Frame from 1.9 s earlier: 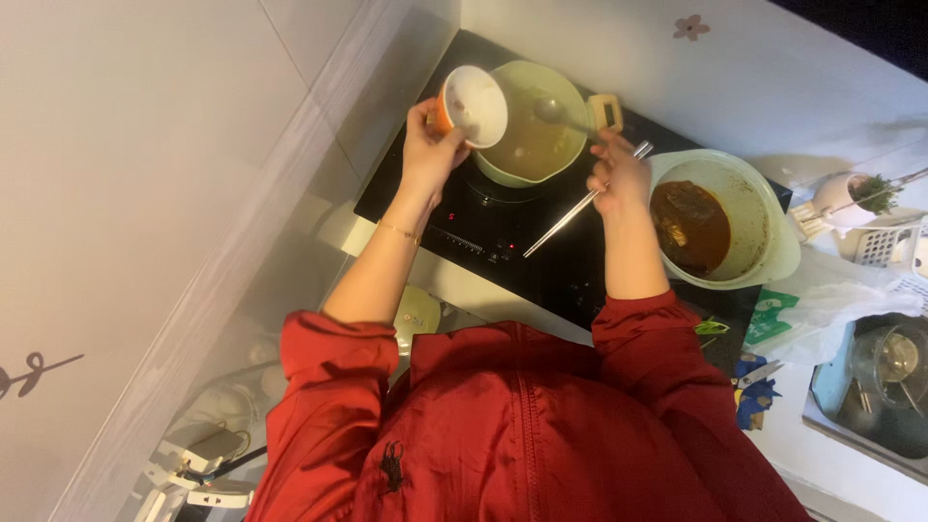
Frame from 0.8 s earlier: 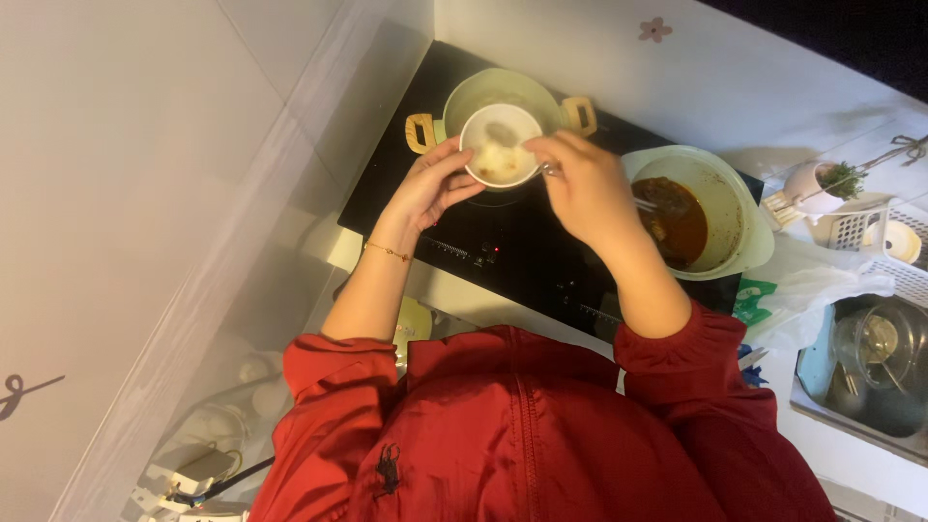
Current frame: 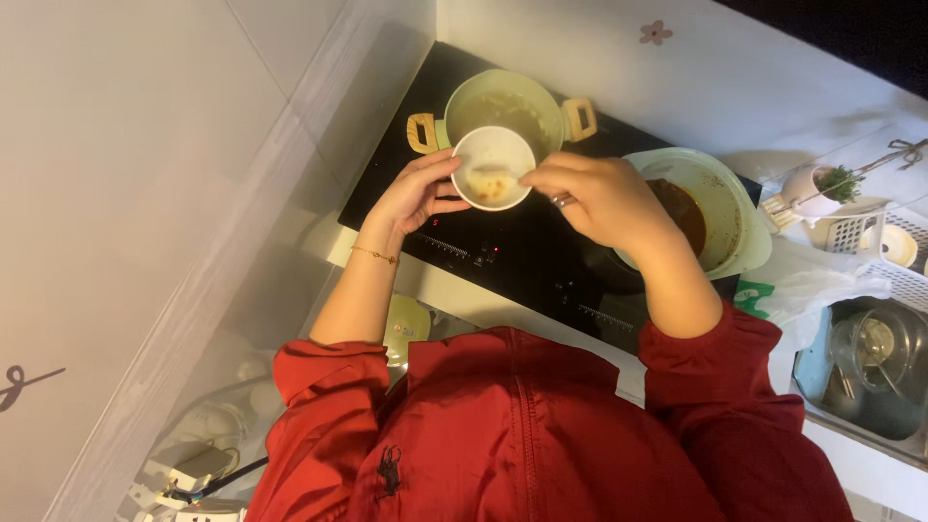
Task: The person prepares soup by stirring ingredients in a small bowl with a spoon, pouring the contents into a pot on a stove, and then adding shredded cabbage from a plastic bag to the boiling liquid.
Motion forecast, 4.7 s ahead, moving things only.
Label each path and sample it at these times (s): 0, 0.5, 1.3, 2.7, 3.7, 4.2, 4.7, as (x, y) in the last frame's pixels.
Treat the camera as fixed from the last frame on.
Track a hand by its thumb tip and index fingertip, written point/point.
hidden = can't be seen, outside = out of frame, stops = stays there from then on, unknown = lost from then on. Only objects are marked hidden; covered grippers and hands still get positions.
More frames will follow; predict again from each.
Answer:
small orange and white bowl: (493, 168) (496, 155) (504, 161) (506, 218) (522, 237) (528, 209) (510, 191)
metal spoon: (513, 175) (517, 175) (518, 176) (538, 215) (544, 222) (539, 241) (538, 203)
pair of metal chopsticks: (566, 200) (631, 194) (557, 208) (654, 204) (636, 261) (665, 257) (593, 234)
left hand: (460, 166)/(471, 158) (478, 167)/(465, 144) (467, 161)/(486, 169) (492, 182)/(505, 197) (499, 207)/(522, 194) (488, 206)/(506, 180) (473, 193)/(485, 174)
right hand: (559, 193)/(525, 194) (550, 199)/(533, 195) (550, 198)/(527, 200) (579, 229)/(559, 237) (590, 243)/(572, 245) (573, 280)/(559, 279) (569, 224)/(552, 218)

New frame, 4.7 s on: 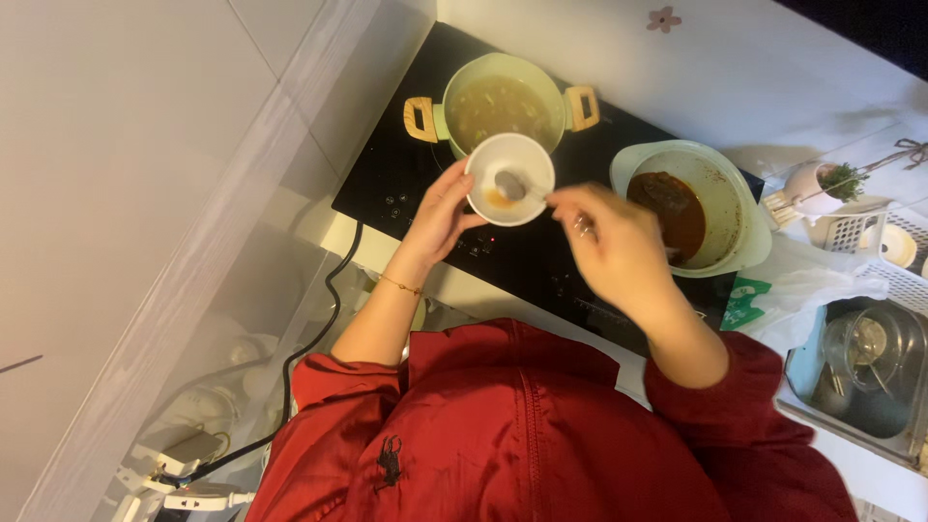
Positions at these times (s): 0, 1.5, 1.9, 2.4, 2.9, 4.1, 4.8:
small orange and white bowl: (509, 180) (479, 97) (482, 123) (480, 127) (488, 124) (503, 175) (506, 205)
metal spoon: (536, 194) (540, 106) (518, 120) (532, 133) (508, 148) (527, 159) (524, 214)
pair of metal chopsticks: (592, 228) (562, 188) (562, 141) (585, 147) (559, 158) (599, 183) (634, 204)
left hand: (470, 182)/(484, 162) (479, 91)/(450, 73) (472, 109)/(467, 107) (476, 113)/(466, 115) (470, 116)/(472, 120) (480, 153)/(504, 153) (492, 175)/(515, 179)
right hand: (568, 216)/(550, 210) (578, 127)/(567, 115) (551, 140)/(532, 133) (570, 142)/(551, 138) (541, 156)/(523, 149) (574, 181)/(549, 178) (564, 233)/(547, 243)

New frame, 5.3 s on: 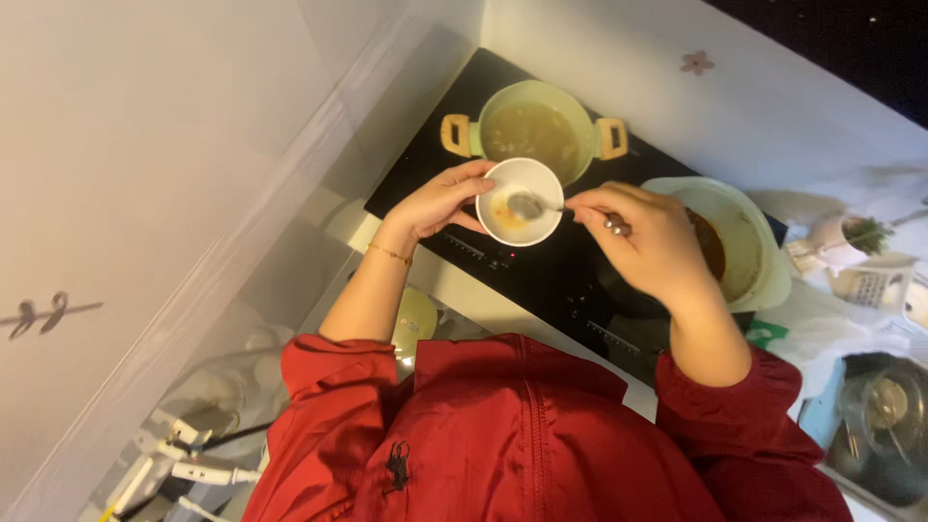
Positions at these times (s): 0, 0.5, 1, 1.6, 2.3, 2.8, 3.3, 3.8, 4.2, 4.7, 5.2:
small orange and white bowl: (519, 202) (457, 254) (344, 400) (305, 456) (356, 348) (349, 369) (339, 475) outside outside outside outside
metal spoon: (551, 209) (483, 308) (370, 432) (330, 466) (388, 373) (374, 405) outside outside outside outside outside
pair of metal chopsticks: (621, 228) (569, 313) (434, 399) (432, 416) (502, 347) (497, 362) (478, 499) outside outside outside outside
left hand: (495, 189)/(509, 177) (433, 271)/(428, 237) (331, 438)/(309, 411) (302, 499)/(269, 473) (350, 386)/(338, 361) (330, 409)/(326, 379) outside/(311, 483) outside outside outside outside
right hand: (581, 220)/(570, 219) (519, 311)/(512, 319) (415, 410)/(403, 419) (397, 434)/(363, 468) (448, 369)/(421, 387) (441, 392)/(420, 416) outside outside outside outside outside

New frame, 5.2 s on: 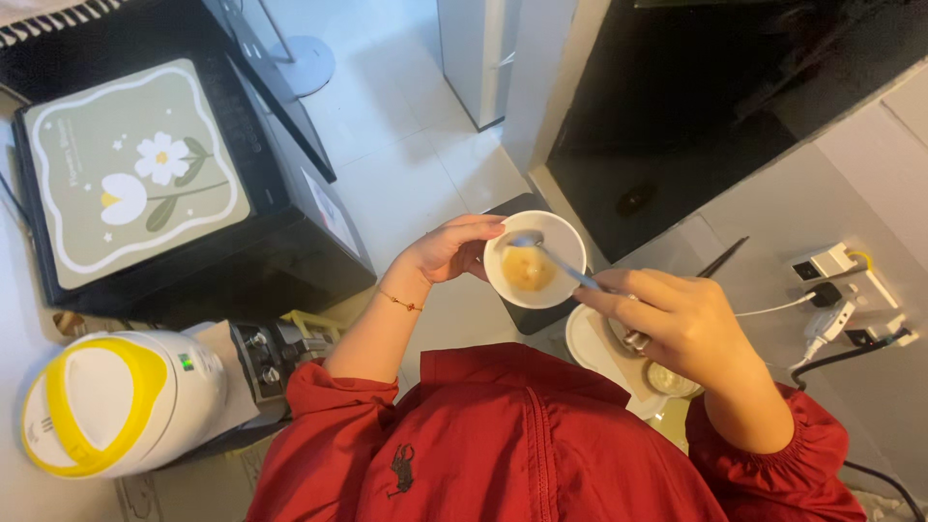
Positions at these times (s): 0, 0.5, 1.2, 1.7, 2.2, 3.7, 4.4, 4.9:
small orange and white bowl: (535, 260) (552, 221) (568, 233) (563, 237) (559, 237) (596, 254) (701, 287) (787, 398)
metal spoon: (561, 262) (567, 250) (588, 253) (597, 259) (605, 244) (633, 271) (727, 321) (819, 456)
pair of metal chopsticks: (692, 289) (637, 294) (659, 305) (673, 314) (660, 296) (708, 312) (768, 400) outside
left hand: (503, 235)/(528, 233) (518, 220)/(528, 203) (529, 227)/(549, 212) (526, 233)/(541, 220) (525, 237)/(532, 223) (569, 256)/(575, 233) (672, 281)/(679, 259) (749, 376)/(768, 354)
right hand: (611, 322)/(590, 311) (604, 274)/(589, 265) (631, 282)/(613, 275) (643, 288)/(625, 281) (643, 275)/(628, 267) (684, 292)/(669, 287) (764, 374)/(751, 358) (814, 504)/(801, 483)

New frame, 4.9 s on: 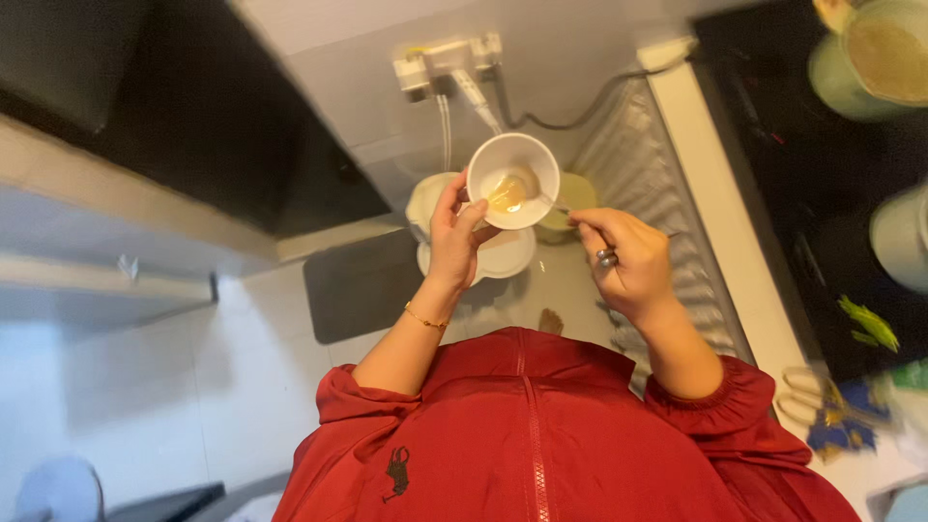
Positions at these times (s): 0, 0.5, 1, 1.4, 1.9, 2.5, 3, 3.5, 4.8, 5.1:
small orange and white bowl: (512, 181) (662, 217) (740, 238) (801, 205) (828, 196) (822, 193) (811, 191) (796, 189) (835, 161) (843, 133)
metal spoon: (551, 204) (755, 211) (881, 218) outside outside (878, 202) (856, 202) (868, 179) outside outside
pair of metal chopsticks: (612, 257) (900, 269) outside outside outside outside outside outside outside outside
left hand: (484, 207)/(473, 177) (630, 192)/(652, 203) (715, 203)/(738, 205) (790, 165)/(804, 186) (831, 153)/(841, 183) (830, 149)/(839, 180) (817, 148)/(827, 177) (798, 148)/(813, 171) (809, 141)/(824, 132) (814, 126)/(800, 121)
right hand: (587, 227)/(570, 228) (820, 268)/(772, 257) outside/(900, 268) outside outside outside/(917, 226) outside/(884, 219) outside/(906, 195) outside outside

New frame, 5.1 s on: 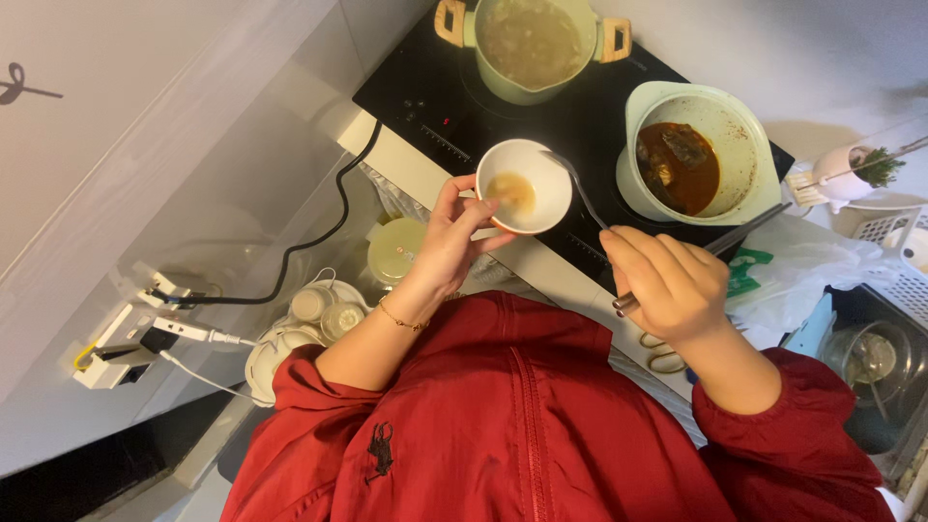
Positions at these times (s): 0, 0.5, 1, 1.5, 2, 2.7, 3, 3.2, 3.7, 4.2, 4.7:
small orange and white bowl: (523, 187) (534, 187) (530, 185) (536, 190) (545, 193) (550, 149) (539, 57) (533, 17) (544, 23) outside outside
metal spoon: (586, 200) (586, 200) (580, 203) (575, 204) (571, 204) (569, 152) (614, 95) (611, 101) (596, 114) (588, 123) (551, 20)
pair of metal chopsticks: (708, 251) (701, 241) (692, 247) (675, 249) (684, 244) (621, 217) (667, 183) (653, 180) (633, 187) (624, 192) (590, 131)
left hand: (494, 205)/(488, 184) (507, 209)/(495, 185) (510, 211)/(492, 183) (511, 215)/(499, 176) (510, 204)/(519, 164) (511, 157)/(523, 138) (506, 66)/(514, 34) (526, 24)/outside outside outside (548, 7)/outside
right hand: (616, 250)/(604, 243) (616, 236)/(598, 231) (612, 235)/(598, 234) (610, 226)/(598, 230) (615, 227)/(600, 228) (593, 182)/(583, 183) (655, 142)/(637, 133) (644, 147)/(632, 137) (623, 156)/(612, 150) (613, 162)/(603, 155) (546, 85)/(542, 48)

